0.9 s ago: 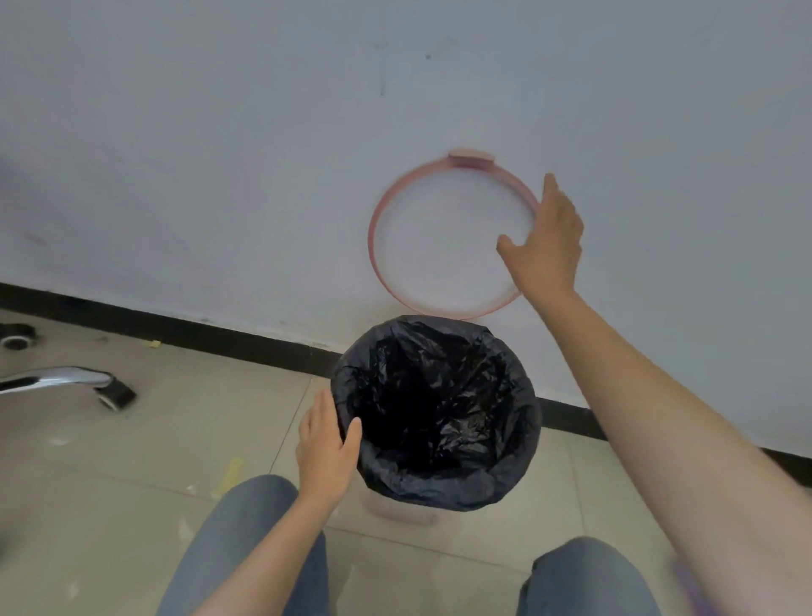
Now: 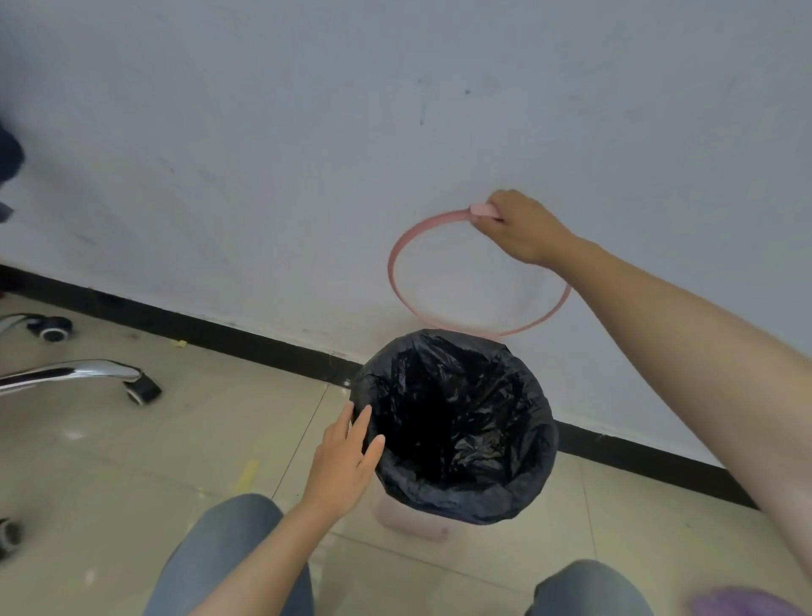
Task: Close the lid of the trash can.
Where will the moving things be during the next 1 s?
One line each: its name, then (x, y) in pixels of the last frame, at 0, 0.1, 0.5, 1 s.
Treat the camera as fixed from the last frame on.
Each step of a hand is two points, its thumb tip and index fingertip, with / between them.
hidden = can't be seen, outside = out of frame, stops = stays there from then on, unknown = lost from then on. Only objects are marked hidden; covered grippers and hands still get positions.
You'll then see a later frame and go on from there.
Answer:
pink trash can ring lid: (480, 271) (481, 282) (467, 396) (457, 415)
left hand: (379, 431)/(365, 396) (377, 443)/(367, 405) (360, 433)/(367, 404) (373, 418)/(384, 398)
right hand: (474, 216)/(492, 223) (473, 239)/(484, 241) (459, 462)/(449, 449) (451, 509)/(436, 484)

